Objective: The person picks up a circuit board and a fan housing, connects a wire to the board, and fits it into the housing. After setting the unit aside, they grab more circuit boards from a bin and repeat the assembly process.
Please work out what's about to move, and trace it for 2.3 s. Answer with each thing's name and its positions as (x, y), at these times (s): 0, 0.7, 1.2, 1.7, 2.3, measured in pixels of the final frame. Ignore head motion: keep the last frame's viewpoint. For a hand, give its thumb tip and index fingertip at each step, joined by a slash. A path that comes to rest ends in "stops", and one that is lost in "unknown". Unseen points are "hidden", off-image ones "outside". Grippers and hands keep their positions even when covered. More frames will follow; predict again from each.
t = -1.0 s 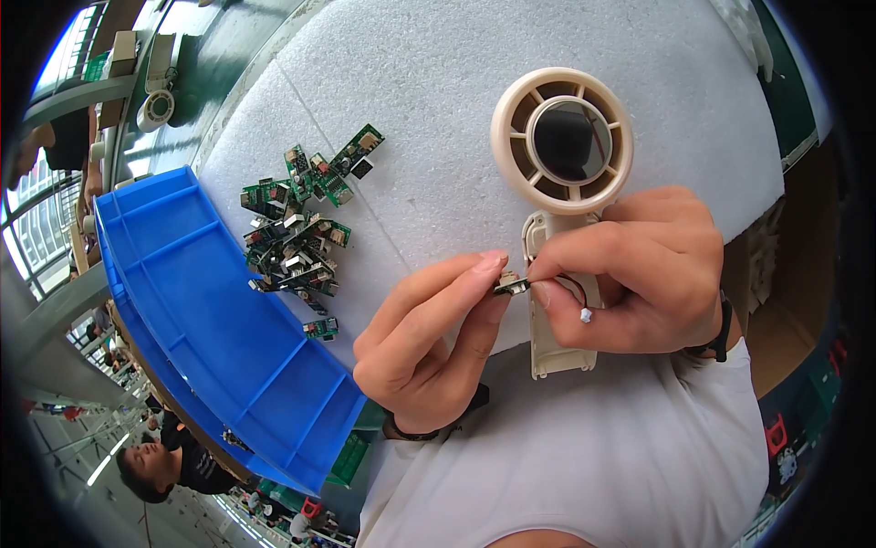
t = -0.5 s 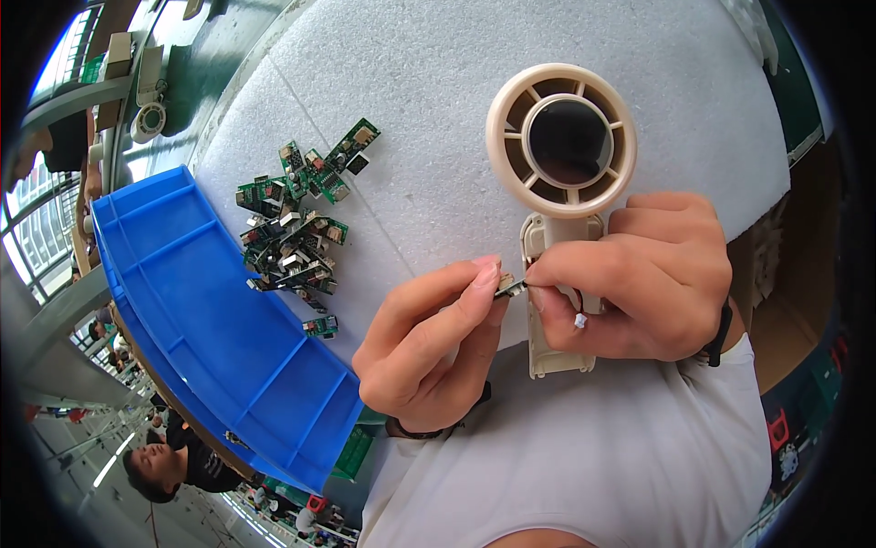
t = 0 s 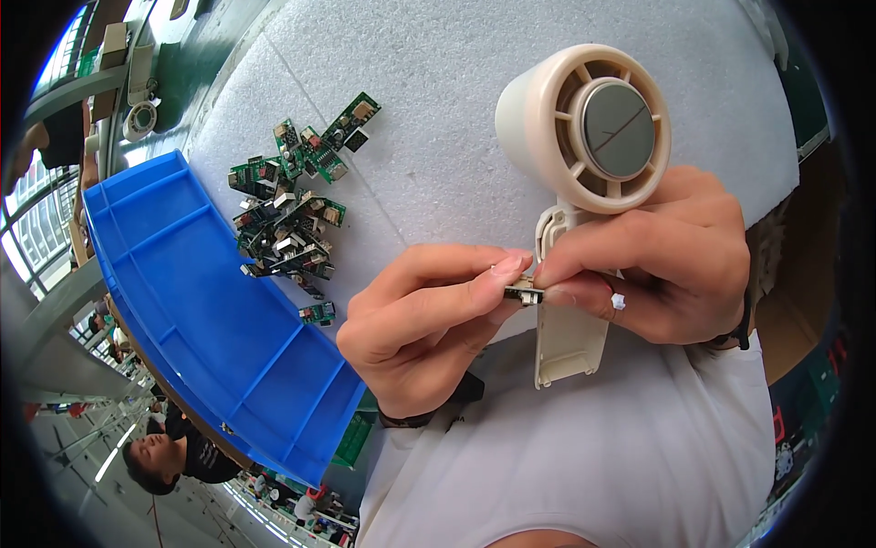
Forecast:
small green circuit board: (521, 292) (517, 262) (517, 260) (517, 258) (517, 268)
left hand: (511, 311)/(516, 273) (502, 277)/(496, 249) unknown
right hand: (556, 298)/(562, 268) (569, 276)/(559, 260) (571, 273)/(574, 246) (594, 245)/(561, 241) (579, 257)/(547, 250)

